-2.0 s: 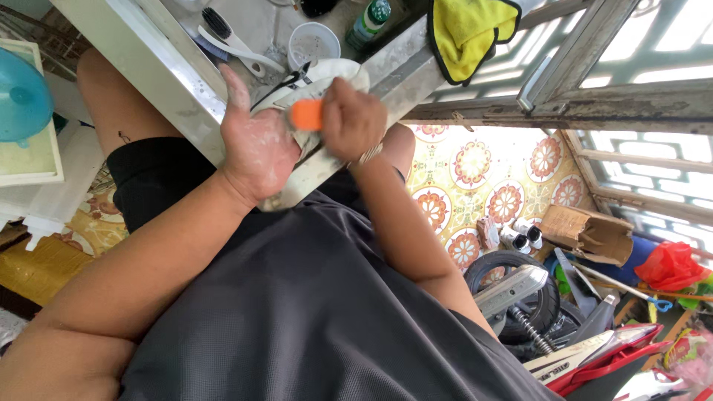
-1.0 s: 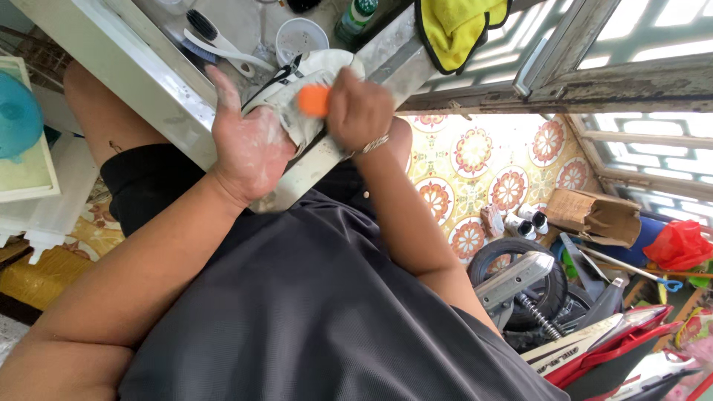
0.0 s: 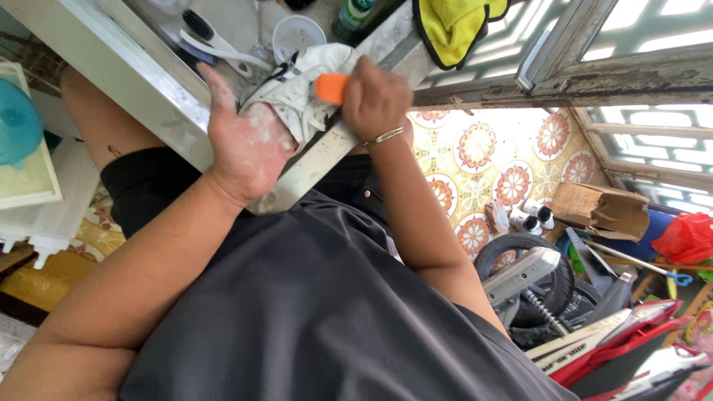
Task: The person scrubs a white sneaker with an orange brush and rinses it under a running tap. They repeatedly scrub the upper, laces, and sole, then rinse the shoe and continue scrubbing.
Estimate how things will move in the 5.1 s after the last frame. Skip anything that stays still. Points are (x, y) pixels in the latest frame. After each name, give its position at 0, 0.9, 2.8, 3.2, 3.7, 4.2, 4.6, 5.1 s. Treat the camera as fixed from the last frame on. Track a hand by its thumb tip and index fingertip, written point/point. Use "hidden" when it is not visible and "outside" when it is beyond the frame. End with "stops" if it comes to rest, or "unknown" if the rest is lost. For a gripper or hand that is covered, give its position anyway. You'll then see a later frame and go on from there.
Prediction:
white sneaker with black stripes: (299, 89) outside outside outside outside outside outside outside
orange-handled brush: (332, 89) hidden outside outside hidden hidden hidden hidden
left hand: (197, 60)/(312, 68) outside/(230, 27) outside outside outside outside outside outside
right hand: (354, 71)/(355, 61) (294, 33)/(284, 6) unknown

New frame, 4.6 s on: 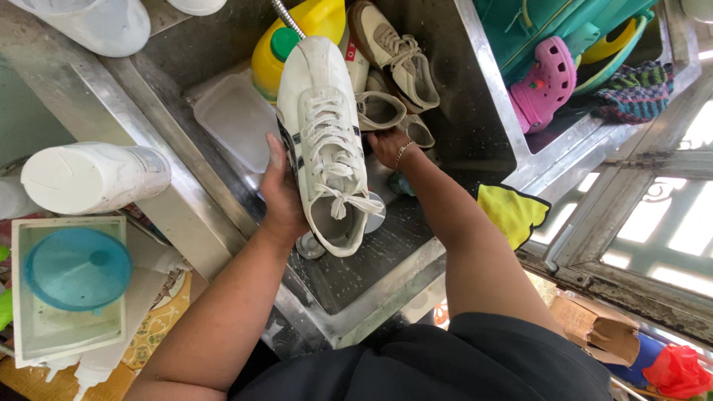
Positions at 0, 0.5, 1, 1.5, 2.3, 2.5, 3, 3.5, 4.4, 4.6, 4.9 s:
white sneaker with black stripes: (323, 139) (315, 142) (310, 202) (353, 229) (361, 227) (378, 232) (381, 246) (385, 255) (387, 245) (381, 240) (365, 230)
black scrub brush: hidden (392, 223) (373, 256) outside (395, 386) (415, 371) (420, 385) (410, 397) (431, 370) (420, 374) (397, 374)
left hand: (266, 134)/(331, 123) (262, 142)/(312, 117) (259, 200)/(311, 171) (318, 230)/(357, 202) (326, 218)/(373, 201) (339, 225)/(376, 204) (345, 224)/(388, 209) (349, 234)/(388, 212) (362, 223)/(399, 210) (351, 224)/(386, 206) (346, 215)/(386, 204)
right hand: (373, 147)/(371, 135) (408, 207)/(396, 193) (388, 230)/(384, 219) (429, 357)/(430, 339) (391, 319)/(392, 306) (398, 307)/(400, 293) (402, 315)/(403, 305) (397, 327)/(401, 314) (406, 307)/(410, 296) (400, 312)/(402, 298) (395, 315)/(396, 299)

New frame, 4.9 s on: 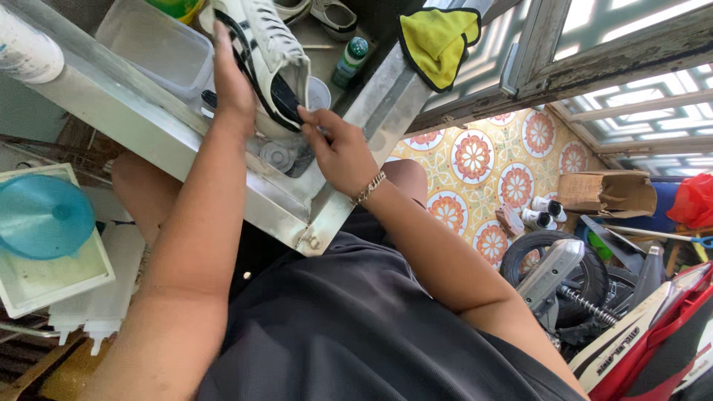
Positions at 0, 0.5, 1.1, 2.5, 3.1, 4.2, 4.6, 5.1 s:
white sneaker with black stripes: (265, 56) (285, 74) (284, 76) (267, 71) (278, 73) (293, 82) (277, 72) (296, 79)
black scrub brush: (287, 102) (312, 94) (307, 97) (289, 103) (297, 112) (315, 96) (292, 114) (317, 96)
left hand: (232, 28)/(276, 25) (239, 33)/(278, 32) (238, 35)/(284, 36) (218, 29)/(261, 33) (237, 31)/(280, 35) (250, 40)/(288, 35) (235, 26)/(275, 31) (252, 36)/(291, 40)

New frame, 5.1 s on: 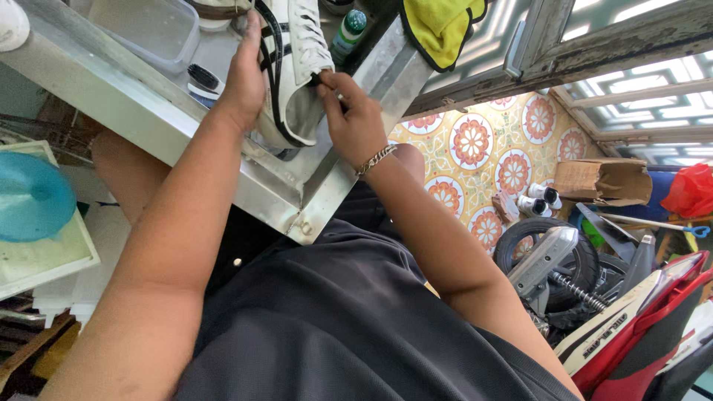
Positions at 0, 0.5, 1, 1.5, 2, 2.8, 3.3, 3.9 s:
white sneaker with black stripes: (293, 61) (274, 63) (285, 62) (292, 65) (265, 52) (284, 66) (187, 31) (207, 16)
black scrub brush: (315, 80) (290, 102) (294, 98) (321, 81) (280, 72) (314, 71) (327, 17) (303, 79)
left hand: (246, 13)/(289, 18) (228, 11)/(278, 9) (230, 9)/(278, 7) (241, 17)/(288, 16) (218, 10)/(273, 10) (233, 20)/(271, 14) outside outside
right hand: (319, 96)/(319, 81) (311, 121)/(310, 106) (311, 117)/(309, 98) (315, 93)/(314, 80) (298, 73)/(295, 63) (305, 74)/(305, 63) (354, 51)/(347, 30) (318, 85)/(315, 76)

